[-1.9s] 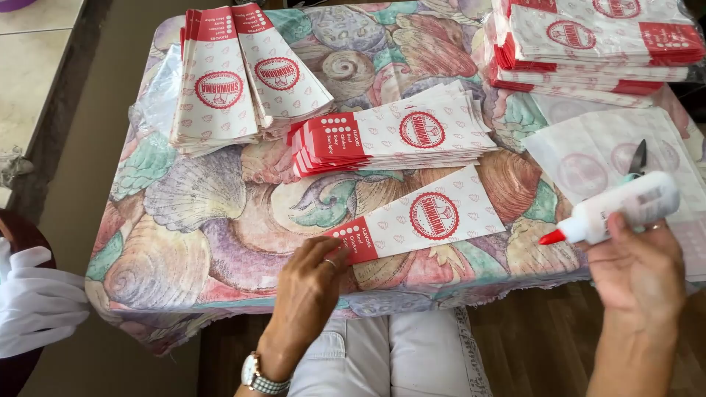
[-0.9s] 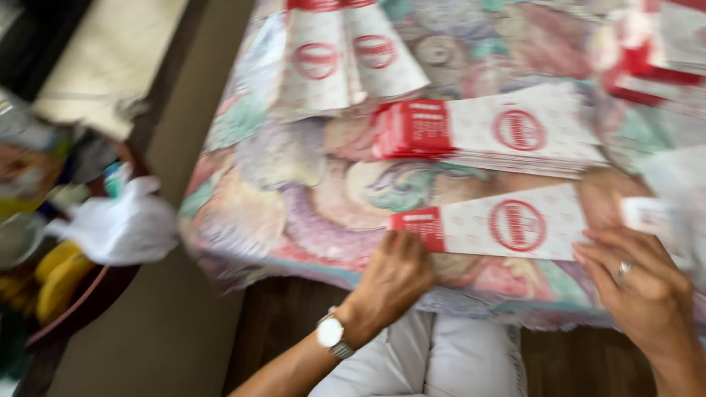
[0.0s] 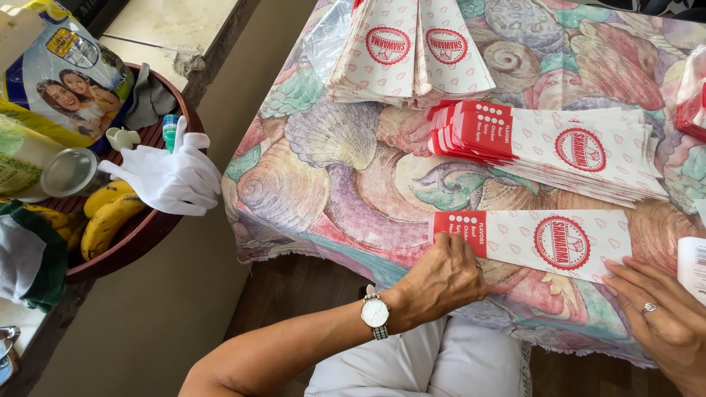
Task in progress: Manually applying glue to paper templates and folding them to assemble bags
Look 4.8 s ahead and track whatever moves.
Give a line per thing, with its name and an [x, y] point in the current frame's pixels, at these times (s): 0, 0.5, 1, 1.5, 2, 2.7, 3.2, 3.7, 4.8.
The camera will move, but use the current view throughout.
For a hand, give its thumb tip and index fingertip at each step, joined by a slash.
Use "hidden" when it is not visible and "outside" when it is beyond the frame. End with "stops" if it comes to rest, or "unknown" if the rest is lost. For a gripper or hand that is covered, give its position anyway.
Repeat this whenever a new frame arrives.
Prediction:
left hand: [501, 289]/[448, 285] [480, 266]/[450, 282] [489, 282]/[460, 252] [484, 278]/[459, 255] [489, 282]/[460, 249] [480, 278]/[462, 249] stops

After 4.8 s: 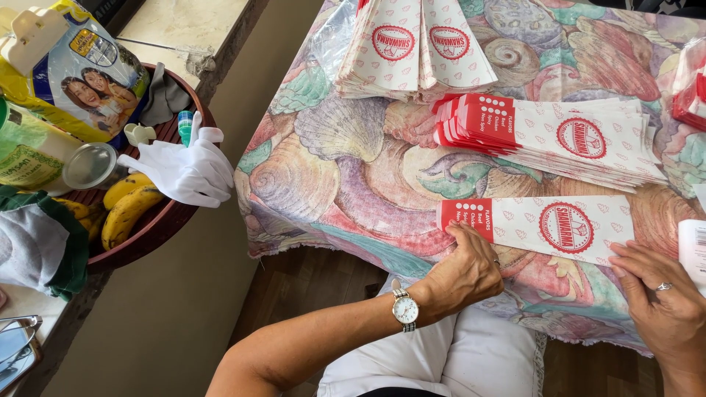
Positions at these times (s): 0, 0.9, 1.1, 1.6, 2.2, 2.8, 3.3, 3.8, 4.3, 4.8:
left hand: [492, 262]/[470, 233] [495, 261]/[469, 233] [492, 260]/[470, 233] [492, 260]/[469, 232] [491, 260]/[471, 234] [487, 257]/[473, 232] [487, 260]/[470, 235] [490, 256]/[472, 230] [489, 254]/[479, 229] [478, 254]/[476, 230]
right hand: [617, 264]/[612, 257] [617, 262]/[613, 258] [617, 264]/[613, 258] [616, 264]/[613, 257] [619, 261]/[614, 255] [618, 261]/[614, 255] [616, 260]/[614, 256] [620, 260]/[618, 256] [613, 262]/[616, 254] [545, 297]/[547, 294]

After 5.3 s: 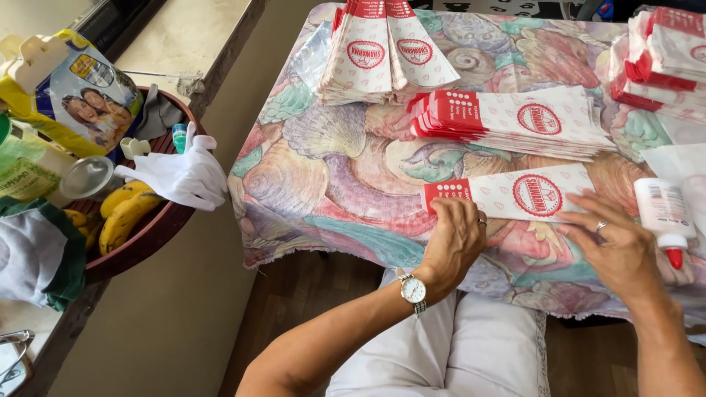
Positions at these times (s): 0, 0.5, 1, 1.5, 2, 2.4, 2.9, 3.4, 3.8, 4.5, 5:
red and white shawarma paper bag template: [516, 196] [513, 192] [513, 192] [512, 193] [511, 192] [510, 190] [510, 189] stops
left hand: [471, 227]/[458, 205] [467, 219]/[459, 215] [468, 223]/[458, 222] [477, 223]/[458, 207] [477, 221]/[460, 205] [478, 220]/[457, 203] [477, 220]/[457, 205] stops
right hand: [563, 230]/[562, 216] [564, 225]/[559, 211] [563, 221]/[559, 211] [565, 226]/[560, 215] [563, 222]/[558, 213] [559, 220]/[555, 209] [557, 218]/[555, 206] [554, 217]/[553, 210] [555, 215]/[554, 209] [556, 209]/[550, 203] [555, 211]/[551, 203]

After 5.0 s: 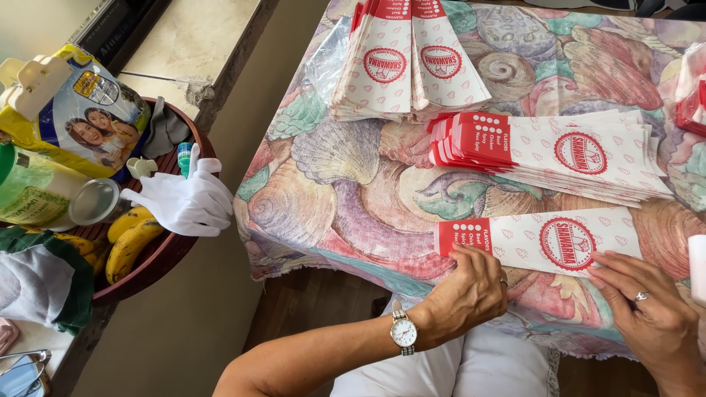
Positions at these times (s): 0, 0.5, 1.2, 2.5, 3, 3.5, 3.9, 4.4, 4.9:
white glue bottle with red nozzle: [698, 267] [698, 267] [698, 267] hidden hidden [682, 261] [645, 265] stops
left hand: [505, 284]/[474, 260] [505, 284]/[475, 261] [501, 283]/[477, 253] [503, 283]/[478, 251] [498, 283]/[484, 255] [508, 288]/[484, 259] [502, 287]/[483, 261] [500, 286]/[485, 263] [504, 290]/[488, 269]

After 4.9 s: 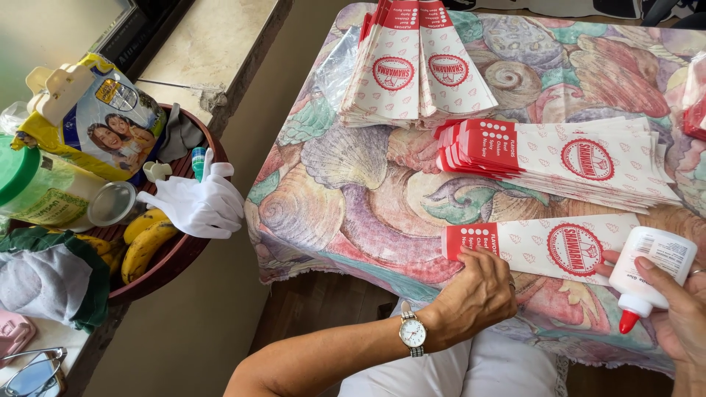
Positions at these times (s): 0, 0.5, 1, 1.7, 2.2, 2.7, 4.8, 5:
white glue bottle with red nozzle: [650, 272] [650, 272] [648, 274] [663, 252] [638, 272] [660, 275] outside outside
left hand: [508, 293]/[492, 273] [510, 292]/[490, 271] [500, 296]/[498, 279] [502, 292]/[492, 277] [519, 290]/[479, 267] [501, 279]/[481, 272] [481, 268]/[479, 285] [482, 267]/[481, 285]
right hand: [639, 258]/[625, 246] [637, 259]/[627, 247] [635, 259]/[628, 245] [662, 250]/[666, 224] [640, 265]/[630, 250] [667, 272]/[667, 253] outside outside

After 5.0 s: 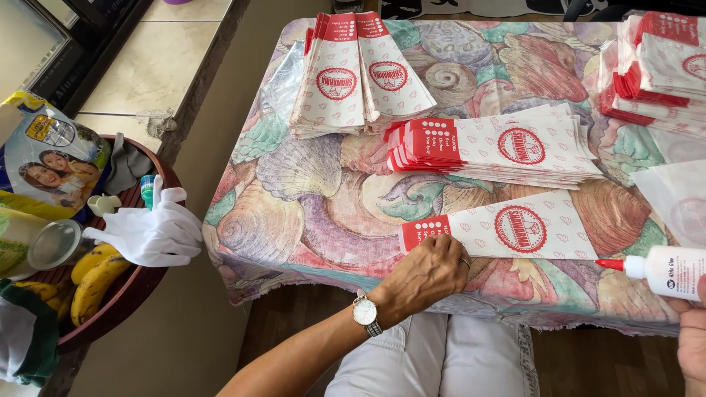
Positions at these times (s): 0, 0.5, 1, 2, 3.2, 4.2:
white glue bottle with red nozzle: [671, 271] [663, 275] [669, 279] [647, 261] [563, 249] [650, 247]
left hand: [440, 257]/[441, 274] [463, 269]/[447, 253] [469, 266]/[448, 265] [439, 246]/[451, 248] [452, 223]/[445, 228] [456, 247]/[462, 244]
right hand: [698, 285]/outside [672, 287]/[689, 254] [679, 279]/[690, 257] [646, 264]/[679, 259] [552, 257]/[586, 246] [654, 230]/[674, 230]

